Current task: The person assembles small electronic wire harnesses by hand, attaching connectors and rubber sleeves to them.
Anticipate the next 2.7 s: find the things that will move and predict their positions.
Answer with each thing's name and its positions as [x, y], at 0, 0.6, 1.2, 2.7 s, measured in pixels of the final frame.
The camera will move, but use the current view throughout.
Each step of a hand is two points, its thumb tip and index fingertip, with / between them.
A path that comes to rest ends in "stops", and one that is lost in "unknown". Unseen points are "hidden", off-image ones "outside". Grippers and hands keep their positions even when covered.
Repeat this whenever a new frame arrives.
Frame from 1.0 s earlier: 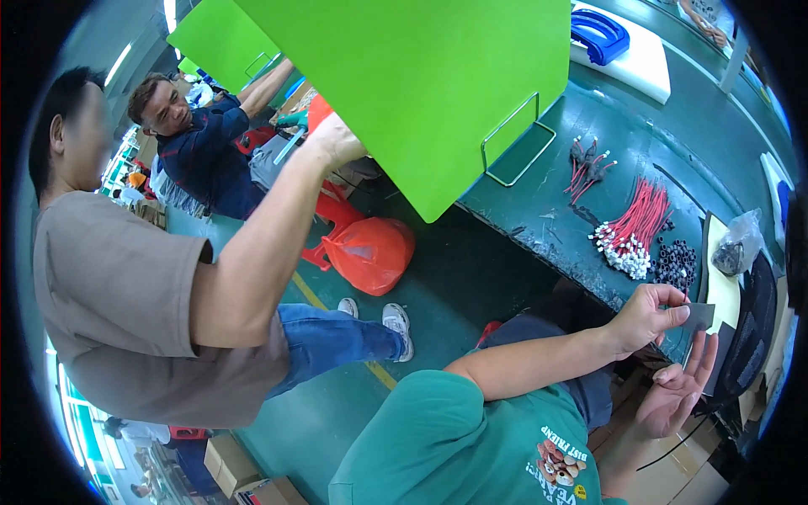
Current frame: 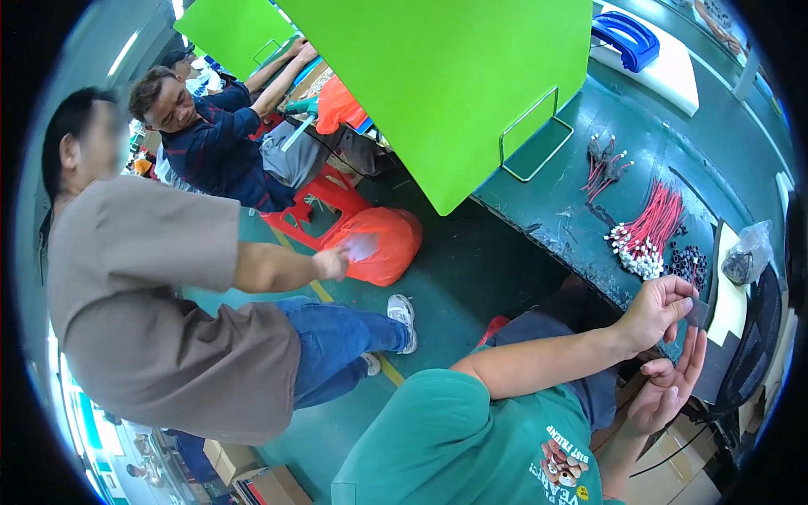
red wire harness with dark gray foam wrap: [697, 312] [682, 310] [682, 301] [658, 323]
left hand: [690, 301]/[695, 294] [679, 303]/[690, 298] [674, 303]/[680, 296] [657, 309]/[650, 317]
right hand: [677, 385]/[701, 333] [668, 372]/[696, 330] [654, 355]/[692, 327] [661, 324]/[663, 317]

